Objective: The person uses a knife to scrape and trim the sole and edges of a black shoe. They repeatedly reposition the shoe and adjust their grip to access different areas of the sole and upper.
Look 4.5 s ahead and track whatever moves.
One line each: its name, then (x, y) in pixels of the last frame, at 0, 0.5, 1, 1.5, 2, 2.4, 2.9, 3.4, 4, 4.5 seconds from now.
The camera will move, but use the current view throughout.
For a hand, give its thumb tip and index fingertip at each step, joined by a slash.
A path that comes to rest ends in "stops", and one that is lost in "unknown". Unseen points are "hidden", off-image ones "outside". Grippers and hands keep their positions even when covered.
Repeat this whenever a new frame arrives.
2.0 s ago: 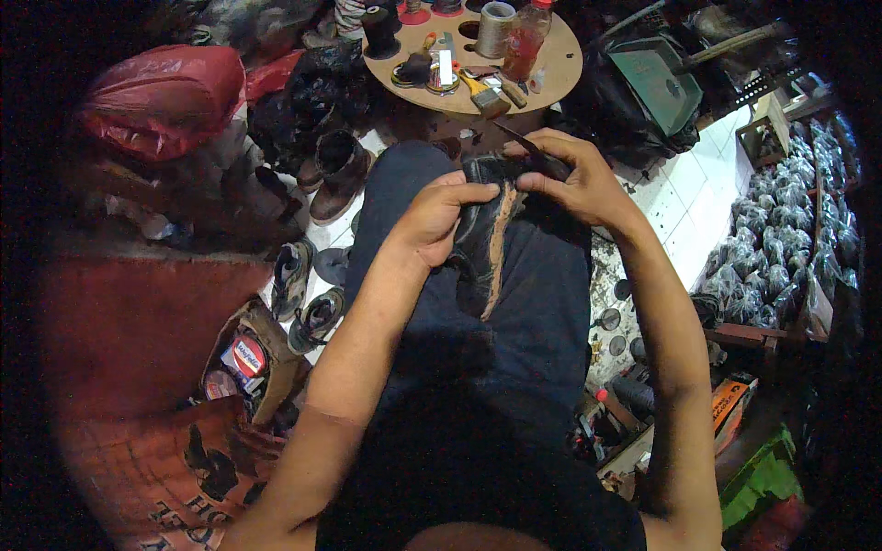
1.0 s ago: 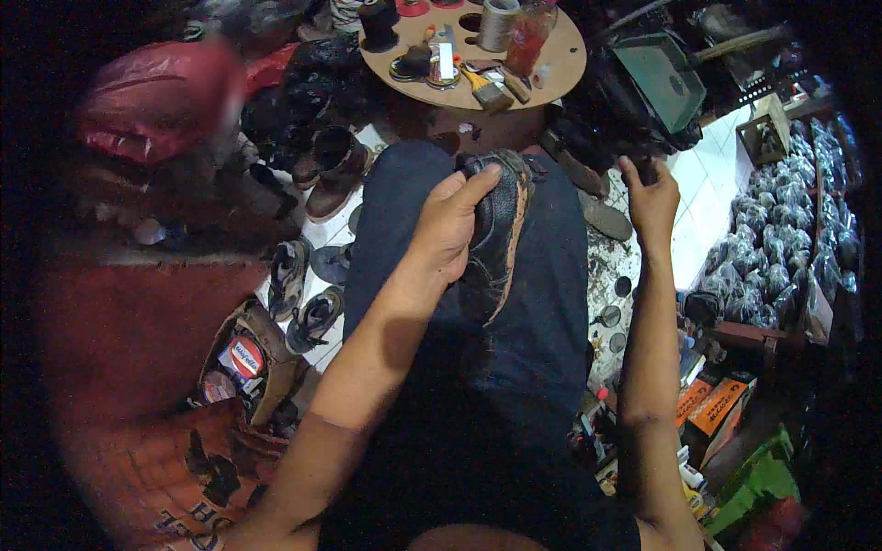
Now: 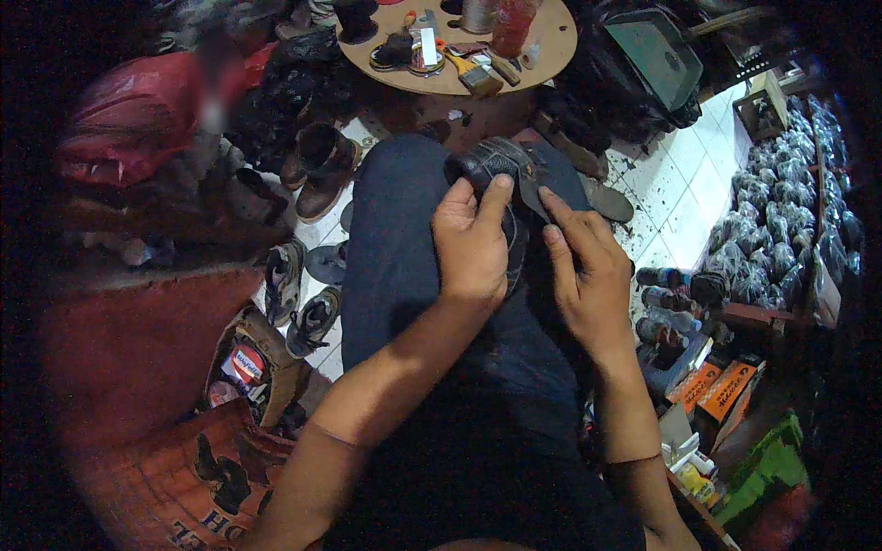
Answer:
black leather shoe: (504, 204) (503, 170) (499, 155) (509, 190) (509, 197) (508, 208) (506, 209) (505, 197) (497, 212) (497, 219)
dark flat skiving knife: (536, 198) (533, 189) (522, 166) (521, 160) (527, 154) (541, 168) (540, 188) (523, 163) (585, 116) (539, 125)
right hand: (549, 231)/(545, 193) (547, 218)/(546, 183) (539, 193)/(538, 163) (541, 187)/(538, 156) (546, 171)/(536, 138) (564, 178)/(550, 150) (560, 213)/(551, 181) (536, 183)/(535, 158) (549, 124)/(560, 113) (520, 156)/(523, 134)

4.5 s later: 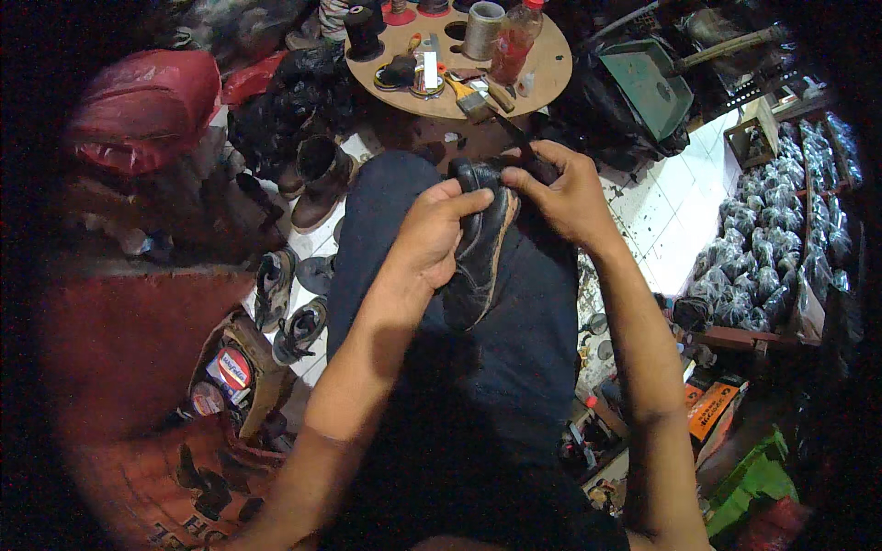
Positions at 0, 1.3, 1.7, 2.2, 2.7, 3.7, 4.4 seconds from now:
black leather shoe: (484, 237) (490, 231) (495, 201) (492, 208) (493, 229) (480, 220) (480, 209)
dark flat skiving knife: (528, 150) (519, 210) (509, 186) (507, 174) (521, 185) (541, 260) hidden
right hand: (508, 179)/(513, 158) (532, 239)/(532, 207) (520, 208)/(521, 187) (522, 194)/(524, 186) (543, 206)/(537, 187) (543, 273)/(551, 267) (557, 253)/(568, 249)

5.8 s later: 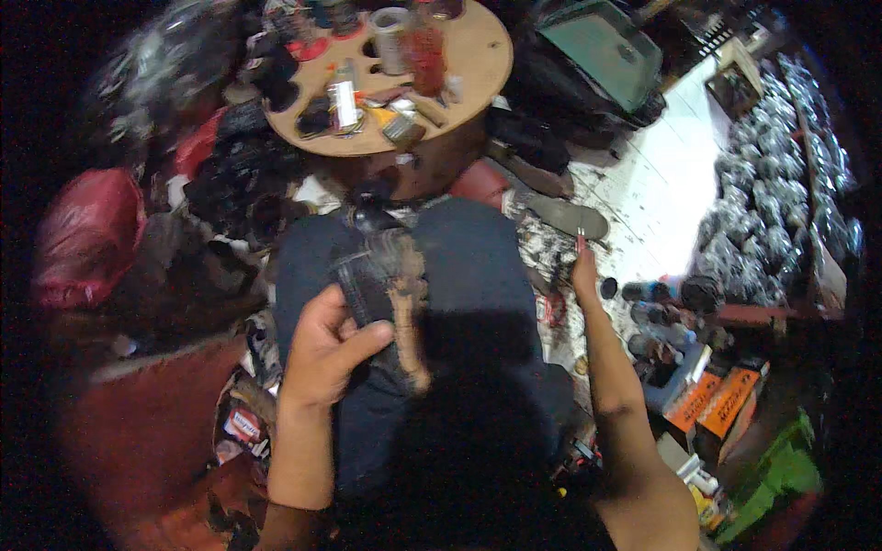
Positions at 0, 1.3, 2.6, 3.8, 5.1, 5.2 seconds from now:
black leather shoe: (389, 300) (397, 325) (409, 312) (405, 323) (421, 317) (419, 319)
red utility cutter: (582, 242) (477, 280) (463, 273) (545, 250) (554, 245) (567, 249)
left hand: (391, 329)/(388, 279) (403, 316)/(411, 278) (423, 310)/(424, 274) (373, 289)/(419, 278) (387, 293)/(430, 272) (371, 287)/(418, 270)
right hand: (578, 251)/(579, 247) (501, 300)/(472, 267) (483, 294)/(469, 257) (533, 285)/(533, 254) (539, 274)/(519, 258) (543, 281)/(538, 253)

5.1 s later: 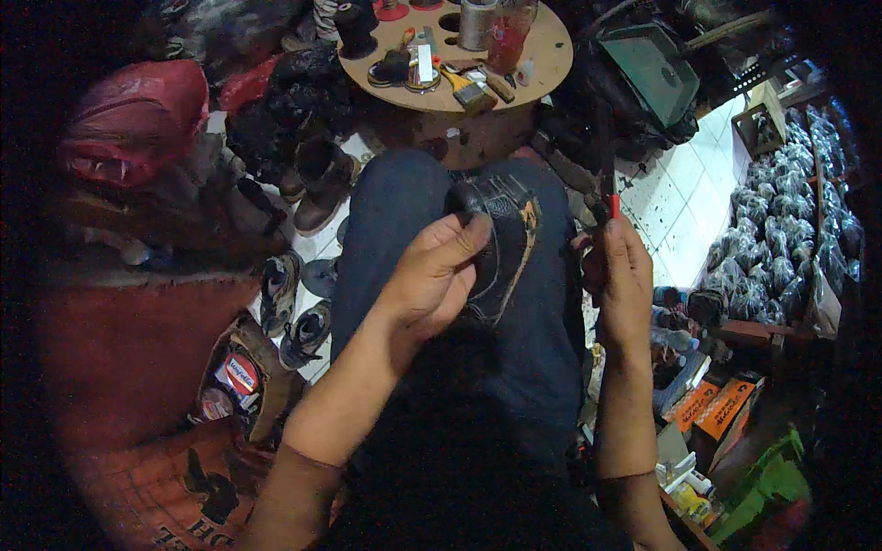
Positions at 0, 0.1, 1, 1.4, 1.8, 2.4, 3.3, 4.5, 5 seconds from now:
black leather shoe: (499, 241) (498, 243) (499, 236) (498, 231) (502, 237) (464, 234) (498, 230) (484, 220) (491, 220)
dark flat skiving knife: hidden hidden hidden hidden hidden hidden hidden (588, 241) (529, 256)
red utility cutter: (613, 204) (620, 212) (609, 200) (615, 218) (602, 263) (593, 223) (574, 232) stops
left hand: (477, 209)/(510, 205) (461, 203)/(503, 199) (495, 224)/(521, 216) (459, 197)/(501, 189) (488, 209)/(521, 207) (423, 201)/(458, 200) (473, 209)/(493, 207) (462, 199)/(483, 190) (483, 217)/(495, 204)
right hand: (607, 218)/(584, 210) (606, 228)/(597, 212) (563, 220)/(577, 195) (612, 236)/(600, 219) (607, 283)/(611, 238) (592, 232)/(597, 222) (551, 271)/(559, 269) (577, 269)/(592, 244) (544, 292)/(543, 249)

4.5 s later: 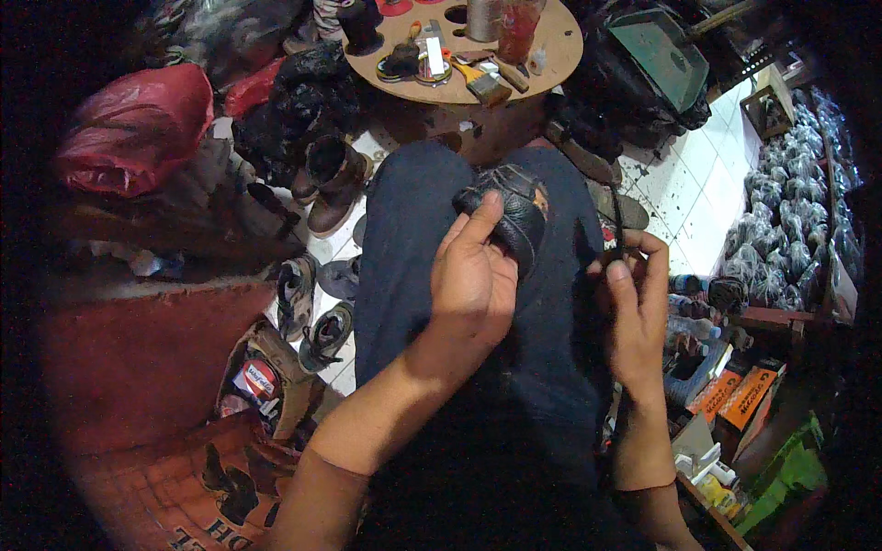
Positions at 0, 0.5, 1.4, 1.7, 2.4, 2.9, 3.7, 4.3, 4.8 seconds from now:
black leather shoe: (510, 214) (518, 213) (515, 210) (515, 211) (514, 208) (505, 188) (509, 189) (484, 201) (495, 188)
dark flat skiving knife: (617, 231) (559, 249) (663, 128) (572, 232) (562, 238) (536, 200) (538, 188) (606, 238) hidden
left hand: (487, 192)/(507, 181) (511, 210)/(522, 196) (520, 214)/(526, 193) (533, 221)/(531, 194) (528, 217)/(529, 190) (514, 189)/(515, 170) (508, 180)/(508, 162) (496, 188)/(491, 184) (508, 170)/(509, 188)
right hand: (608, 261)/(621, 234) (575, 286)/(574, 241) (659, 135)/(653, 118) (592, 264)/(591, 227) (579, 269)/(577, 232) (556, 233)/(552, 197) (555, 194)/(542, 181) (604, 240)/(610, 233) (586, 235)/(595, 225)

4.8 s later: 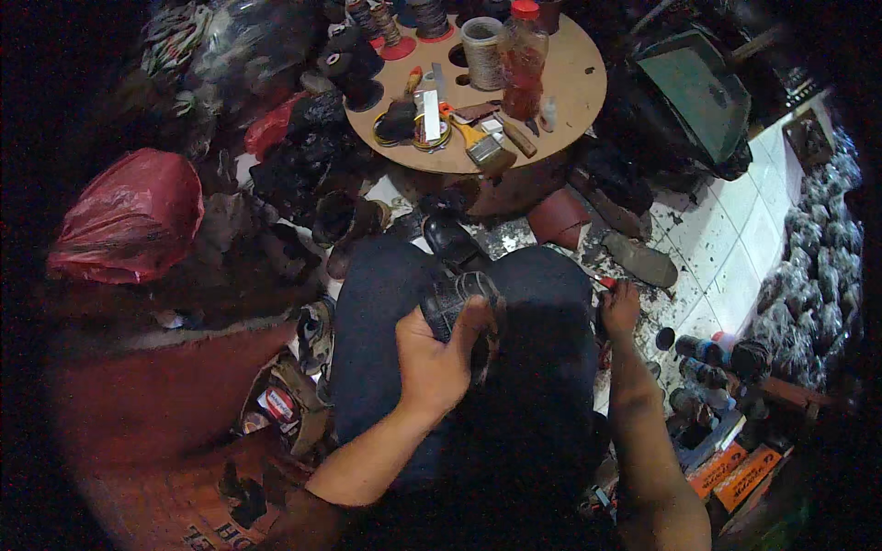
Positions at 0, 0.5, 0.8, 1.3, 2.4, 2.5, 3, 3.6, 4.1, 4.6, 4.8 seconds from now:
black leather shoe: (466, 311) (462, 317) (455, 323) (460, 369) (463, 367) (463, 366) (471, 358) (470, 361) (471, 360) (466, 365) (460, 373)
red utility cutter: (608, 284) (608, 282) (640, 273) (660, 344) (551, 365) (538, 355) (533, 367) (524, 349) (516, 323) (619, 284) (686, 328)
left hand: (478, 297)/(485, 306) (480, 314)/(483, 310) (474, 304)/(484, 316) (491, 387)/(497, 344) (478, 378)/(492, 342) (481, 377)/(490, 346) (489, 371)/(495, 341) (495, 364)/(496, 342) (497, 362)/(498, 337) (484, 381)/(485, 345) (452, 356)/(473, 337)
right hand: (607, 292)/(618, 281) (613, 287)/(620, 284) (634, 277)/(639, 277) (658, 351)/(671, 310) (583, 389)/(550, 364) (572, 383)/(541, 357) (558, 382)/(533, 354) (545, 372)/(529, 339) (538, 359)/(525, 326) (624, 301)/(627, 269) (687, 340)/(689, 308)

